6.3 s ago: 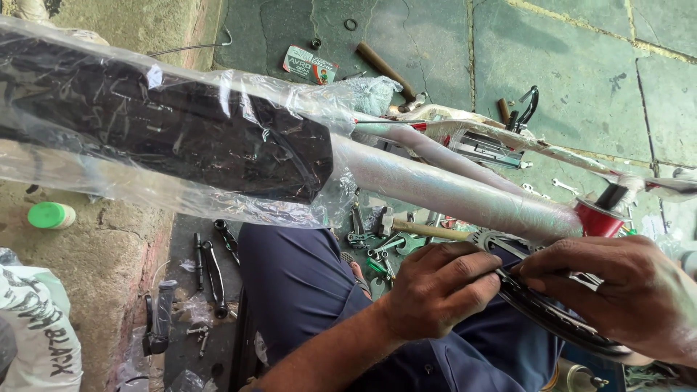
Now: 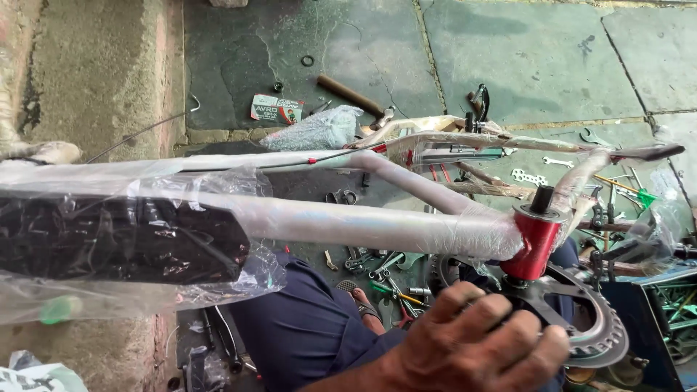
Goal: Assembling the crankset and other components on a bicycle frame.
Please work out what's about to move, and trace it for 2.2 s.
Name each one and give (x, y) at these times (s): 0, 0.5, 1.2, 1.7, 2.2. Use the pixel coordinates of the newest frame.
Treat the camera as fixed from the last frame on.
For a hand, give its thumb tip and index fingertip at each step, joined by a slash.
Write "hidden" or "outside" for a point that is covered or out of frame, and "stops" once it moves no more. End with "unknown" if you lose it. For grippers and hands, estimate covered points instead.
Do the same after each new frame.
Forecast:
black crankset with chainring and guard: (530, 303) (525, 310) (528, 304) (504, 298) (502, 298)
left hand: (538, 348)/(558, 331) (430, 291)/(440, 260) (494, 362)/(475, 314) (445, 322)/(412, 272) (525, 339)/(533, 313)

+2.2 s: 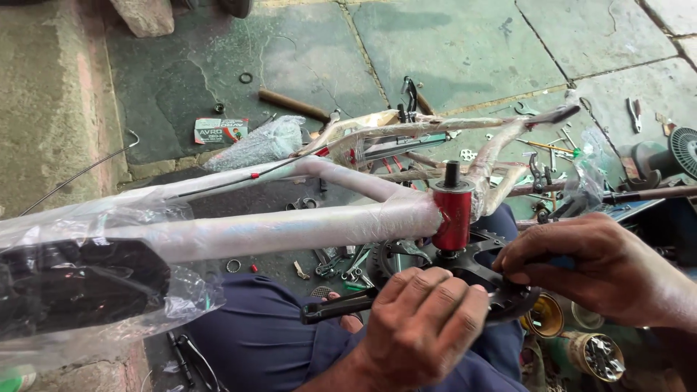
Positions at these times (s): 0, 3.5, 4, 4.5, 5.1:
black crankset with chainring and guard: (455, 277) (479, 285) (481, 273) (463, 272) (462, 276)
green-handled screwdriver with yellow shaft: (564, 151) (564, 151) (564, 151) (602, 151) (549, 139)
left hand: (476, 313)/(479, 287) (386, 371)/(349, 339) (482, 300)/(495, 292) (477, 297)/(475, 283) (478, 298)/(475, 287)

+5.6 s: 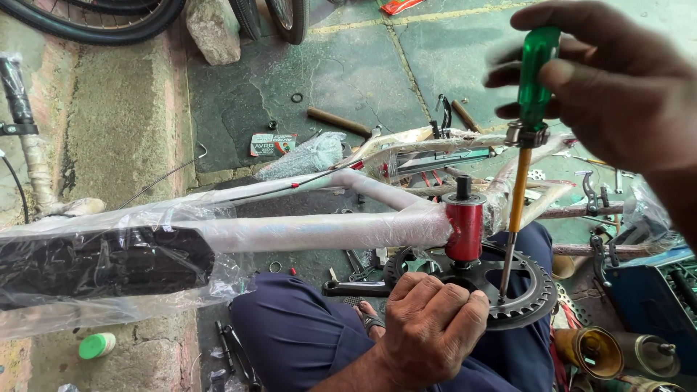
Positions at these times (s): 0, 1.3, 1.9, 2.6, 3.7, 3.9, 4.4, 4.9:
green-handled screwdriver with yellow shaft: (525, 152) (495, 147) (512, 143) (502, 147) (570, 147) (538, 144) (515, 152) (498, 156)
left hand: (486, 307)/(483, 295) (485, 305)/(482, 293) (487, 304)/(484, 292) (487, 301)/(485, 288) (507, 333)/(484, 296) (496, 311)/(495, 293) stops
right hand: (544, 81)/(525, 22) (513, 79)/(505, 27) (554, 84)/(530, 12) (570, 63)/(552, 8) outside/(666, 29) outside/(623, 59) outside/(559, 55) (508, 11)/(463, 28)

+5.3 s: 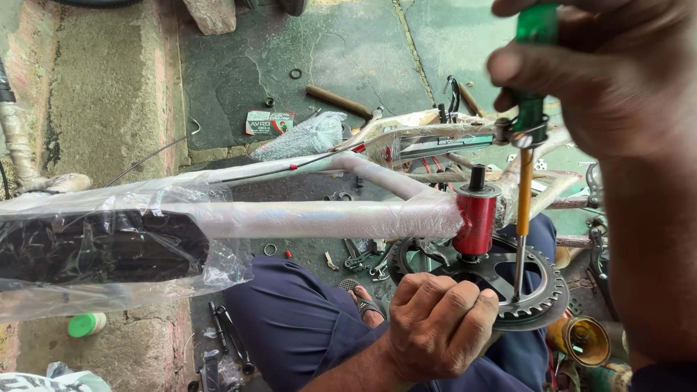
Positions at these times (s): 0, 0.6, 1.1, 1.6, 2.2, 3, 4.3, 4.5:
green-handled screwdriver with yellow shaft: (527, 150) (563, 148) (587, 144) (545, 143) (574, 148) (555, 150) (533, 155) (553, 139)
left hand: (493, 305)/(490, 294) (487, 306)/(485, 294) (493, 305)/(483, 289) (490, 303)/(483, 290) (496, 308)/(484, 293) (490, 303)/(483, 292) (490, 309)/(482, 292) (477, 312)/(457, 288)
right hand: (514, 57)/(510, 21) (586, 64)/(554, 42) (593, 56)/(588, 58) (558, 66)/(547, 32) (659, 48)/(607, 22) (599, 47)/(570, 63) (548, 15)/(539, 34) (599, 24)/(592, 50)

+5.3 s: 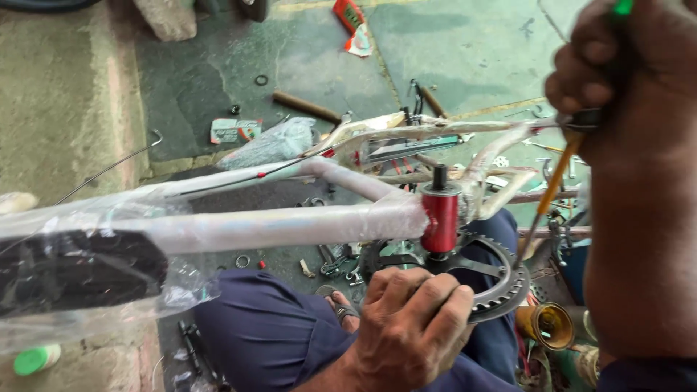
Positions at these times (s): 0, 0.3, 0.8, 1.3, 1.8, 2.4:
green-handled screwdriver with yellow shaft: (577, 133) (550, 137) (542, 137) stops
left hand: (470, 314)/(468, 289) (473, 319)/(466, 292) (469, 315)/(469, 290) (488, 297)/(471, 302) (477, 293)/(470, 307) (474, 285)/(468, 303)
right hand: (654, 6)/(619, 63) outside/(574, 29) outside/(551, 28) outside/(537, 24) (555, 48)/(552, 12) (564, 62)/(572, 29)

